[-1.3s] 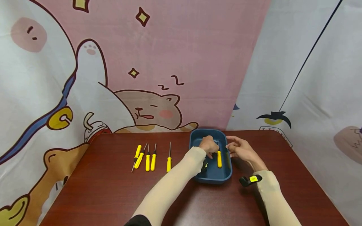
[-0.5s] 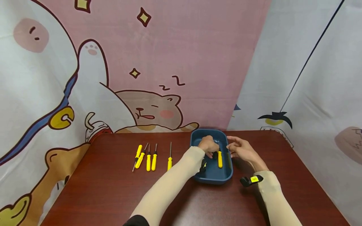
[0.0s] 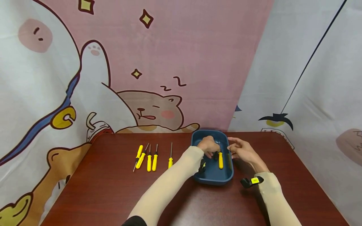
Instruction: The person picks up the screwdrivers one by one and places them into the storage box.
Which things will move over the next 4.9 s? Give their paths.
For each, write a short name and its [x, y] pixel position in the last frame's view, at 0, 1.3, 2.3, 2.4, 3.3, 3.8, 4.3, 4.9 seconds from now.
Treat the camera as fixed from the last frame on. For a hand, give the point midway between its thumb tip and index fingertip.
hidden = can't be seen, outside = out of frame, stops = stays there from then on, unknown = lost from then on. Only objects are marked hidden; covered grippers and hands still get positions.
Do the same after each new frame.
left hand: [222, 150] [227, 146] [221, 139] [220, 138] [205, 135] [192, 133] [181, 134] [168, 135]

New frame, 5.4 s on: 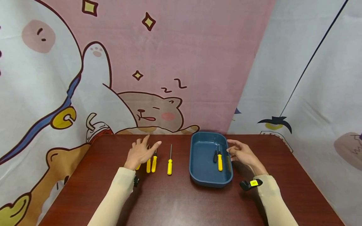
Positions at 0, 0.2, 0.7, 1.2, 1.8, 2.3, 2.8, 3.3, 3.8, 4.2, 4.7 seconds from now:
yellow screwdriver with black collar: [137, 159] [137, 159] [137, 159] [138, 158] [137, 158] [137, 157] [136, 155] [137, 153] [139, 151] [143, 149] [151, 149]
left hand: [157, 139] [154, 140] [146, 144] [142, 150] [143, 151] [143, 152] [141, 150] [142, 147] [144, 145] [148, 143] [156, 143]

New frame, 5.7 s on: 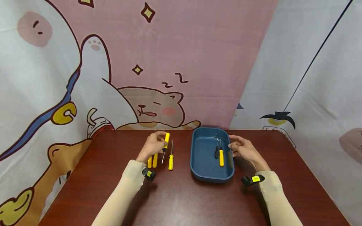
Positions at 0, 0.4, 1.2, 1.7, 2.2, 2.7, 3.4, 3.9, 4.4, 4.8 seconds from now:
yellow screwdriver with black collar: [166, 146] [173, 145] [186, 145] [195, 143] [201, 144] [205, 146] [209, 147] [211, 148] stops
left hand: [171, 139] [178, 138] [192, 137] [201, 136] [207, 136] [212, 139] [214, 139] [214, 144] stops

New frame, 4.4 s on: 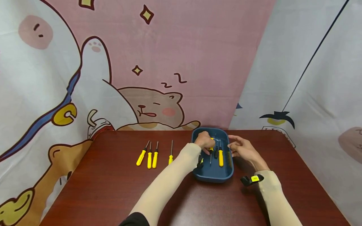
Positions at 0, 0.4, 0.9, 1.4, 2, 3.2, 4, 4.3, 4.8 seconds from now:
left hand: [215, 146] [216, 145] [219, 146] [219, 146] [219, 146] [223, 139] [226, 140] [224, 139] [215, 135]

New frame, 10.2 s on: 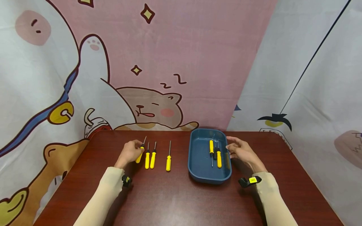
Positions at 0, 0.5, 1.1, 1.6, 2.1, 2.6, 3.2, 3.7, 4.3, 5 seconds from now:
yellow screwdriver with black collar: [141, 151] [143, 149] [149, 148] [153, 147] [158, 146] [164, 146] [174, 146] [180, 146] [188, 145] [196, 145]
left hand: [147, 148] [148, 145] [154, 143] [157, 143] [163, 143] [170, 142] [179, 142] [185, 142] [193, 140] [201, 140]

